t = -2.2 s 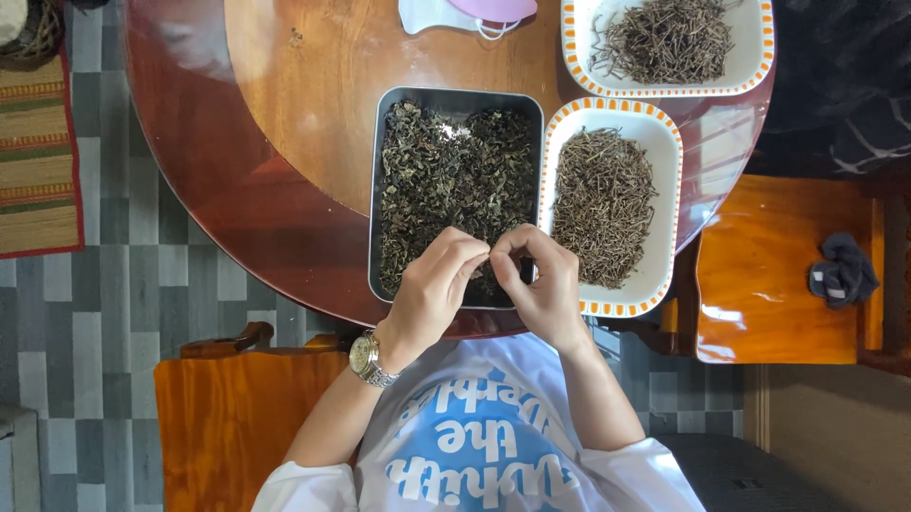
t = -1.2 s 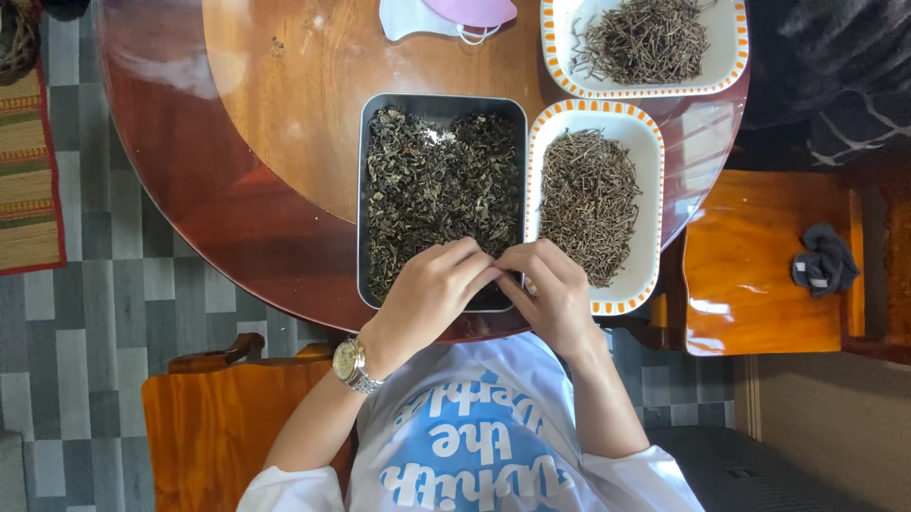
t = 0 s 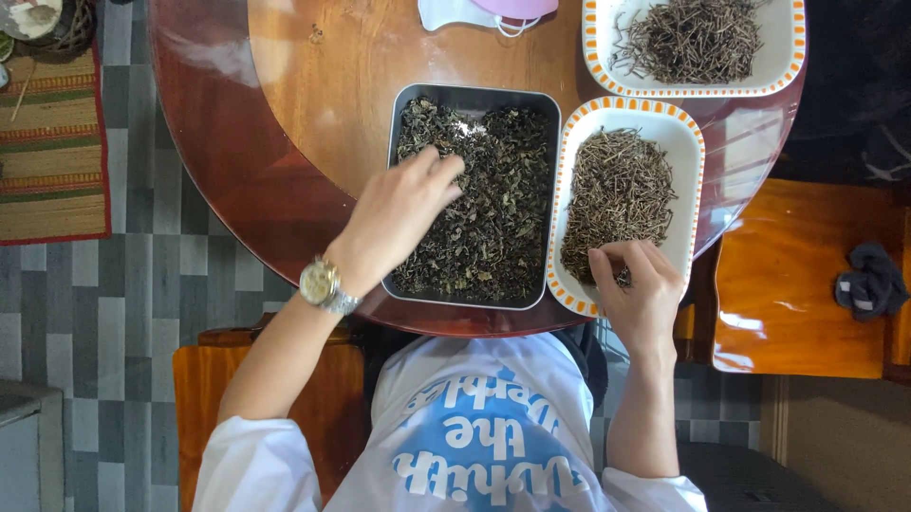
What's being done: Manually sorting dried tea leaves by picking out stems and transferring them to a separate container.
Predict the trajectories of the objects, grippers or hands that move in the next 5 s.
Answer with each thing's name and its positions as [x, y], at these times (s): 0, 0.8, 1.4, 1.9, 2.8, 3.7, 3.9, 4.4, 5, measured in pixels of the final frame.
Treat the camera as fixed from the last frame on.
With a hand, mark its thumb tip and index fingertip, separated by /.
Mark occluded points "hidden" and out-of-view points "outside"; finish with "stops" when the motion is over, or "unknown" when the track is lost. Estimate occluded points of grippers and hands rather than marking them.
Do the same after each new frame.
left hand: [450, 190]/[455, 176] [441, 172]/[446, 167] [462, 175]/[461, 176] [595, 250]/[603, 250] [607, 248]/[624, 251] [470, 253]/[496, 187] [457, 219]/[489, 195] [467, 154]/[477, 137] [463, 143]/[475, 145]
right hand: [598, 247]/[598, 259] [595, 249]/[596, 258] [596, 246]/[594, 254] [595, 248]/[607, 266] [621, 241]/[615, 250] [622, 242]/[624, 237] [618, 241]/[618, 240] [615, 245]/[611, 242] [613, 248]/[609, 248]

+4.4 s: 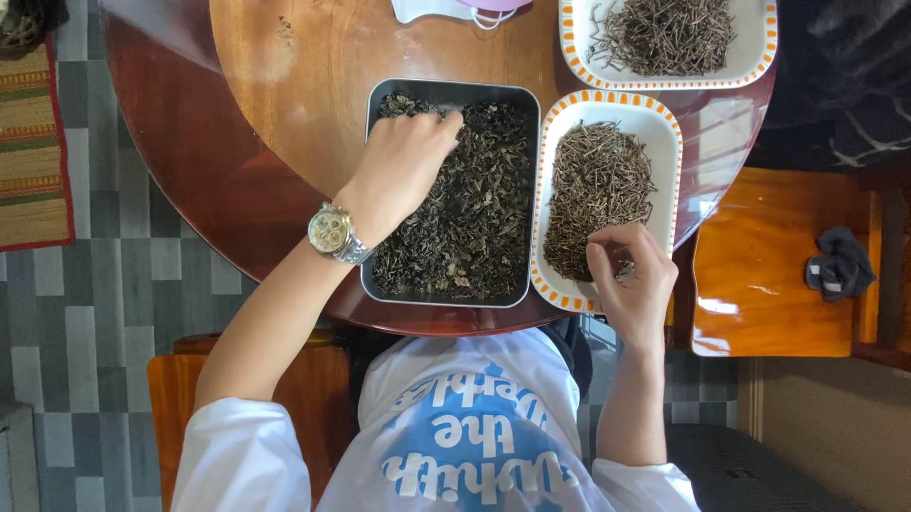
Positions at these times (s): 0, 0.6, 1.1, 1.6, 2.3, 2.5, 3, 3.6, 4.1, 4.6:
left hand: [445, 150]/[455, 133] [440, 139]/[453, 141] [431, 124]/[446, 123] [423, 128]/[439, 121] [423, 128]/[442, 124] [437, 139]/[453, 113] [588, 233]/[591, 224] [468, 199]/[465, 178] [423, 224]/[450, 191] [429, 158]/[461, 141]

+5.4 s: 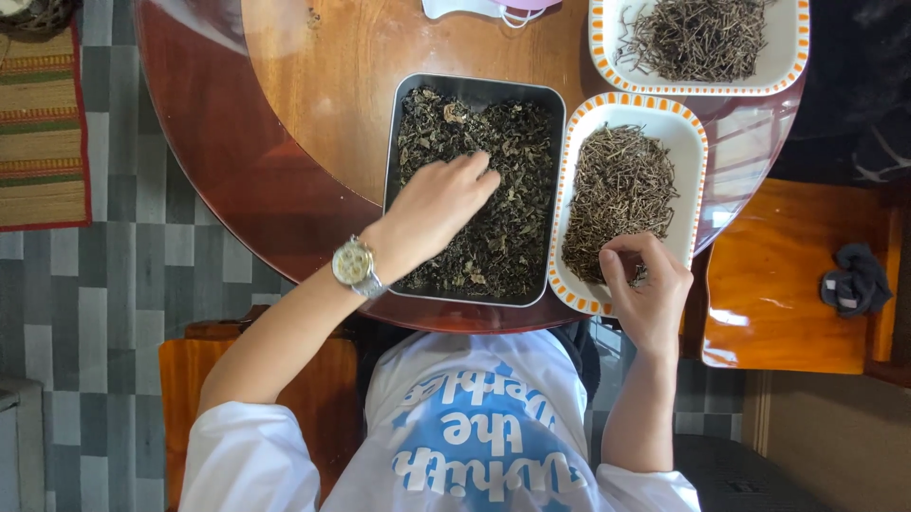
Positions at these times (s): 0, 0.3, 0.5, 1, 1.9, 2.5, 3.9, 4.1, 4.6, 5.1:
left hand: [465, 196]/[484, 187] [451, 139]/[484, 139] [460, 146]/[473, 141] [468, 162]/[479, 146] [449, 185]/[444, 174] [452, 168]/[462, 163] [584, 226]/[582, 227] [496, 182]/[499, 176] [434, 201]/[436, 178] [430, 190]/[439, 169]

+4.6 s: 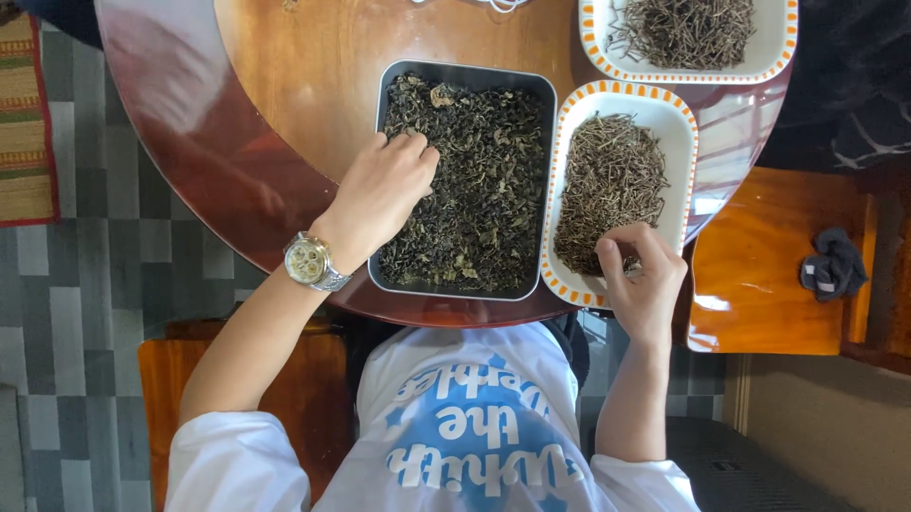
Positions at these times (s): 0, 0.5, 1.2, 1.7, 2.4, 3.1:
left hand: [422, 194]/[424, 170] [418, 182]/[427, 160] [438, 224]/[437, 218] [490, 236]/[493, 199] [480, 204]/[481, 191] [512, 222]/[520, 210]
right hand: [608, 233]/[604, 242] [605, 233]/[600, 241] [603, 241]/[603, 247] [598, 246]/[601, 248] stops

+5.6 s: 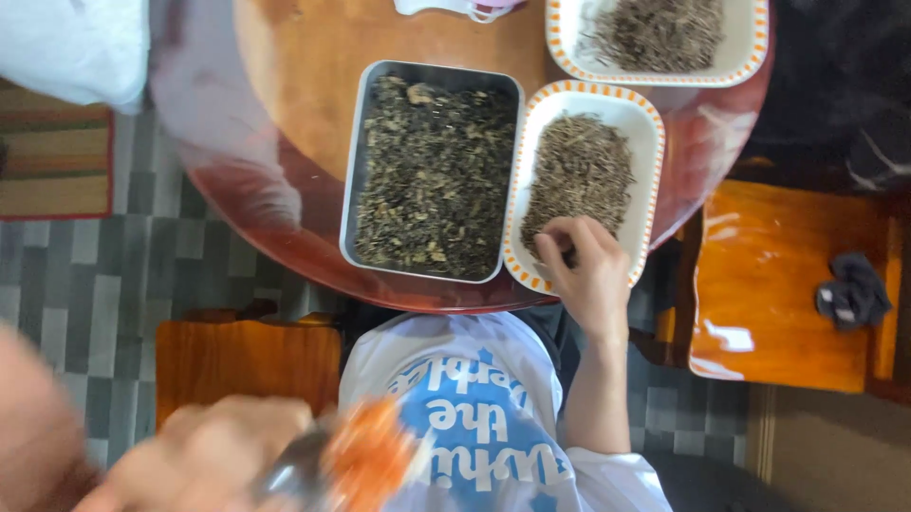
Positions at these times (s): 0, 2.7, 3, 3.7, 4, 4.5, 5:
metal spoon: [310, 466] hidden hidden [242, 183] [211, 76] hidden hidden
right hand: [540, 230]/[547, 234] [448, 139]/[432, 144] [452, 137]/[442, 151] [457, 138]/[445, 148] [461, 139]/[450, 149] [456, 141]/[455, 154] [466, 148]/[478, 150]

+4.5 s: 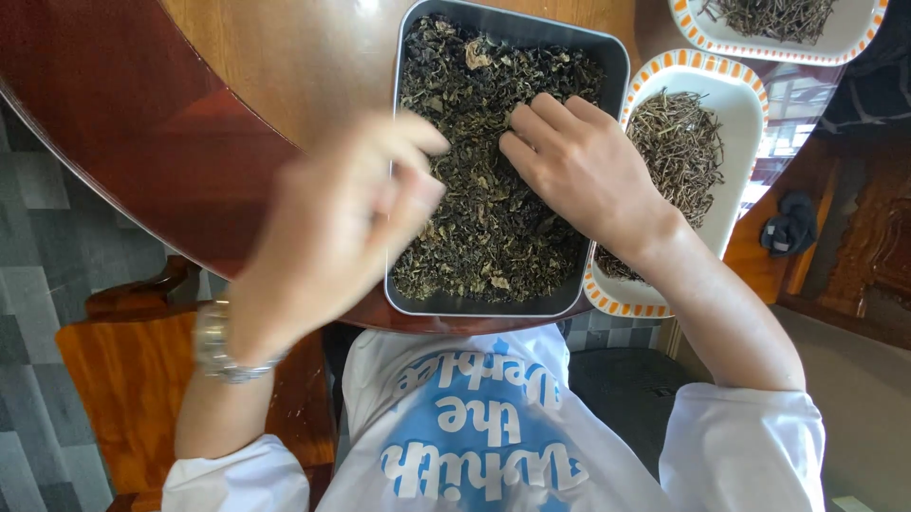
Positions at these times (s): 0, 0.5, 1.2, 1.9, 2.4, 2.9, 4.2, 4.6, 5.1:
left hand: [417, 171]/[418, 169] [451, 210]/[482, 185] [480, 213]/[479, 186] [485, 216]/[478, 195] [509, 244]/[513, 226] [505, 275]/[517, 259] [493, 257]/[484, 234] stops
right hand: [525, 136]/[527, 159] [549, 156]/[571, 166] [533, 125]/[531, 149] [562, 216]/[564, 217] [550, 229]/[553, 231] [590, 273]/[593, 278] [474, 138]/[479, 131] [436, 102]/[447, 118] [440, 102]/[444, 118]

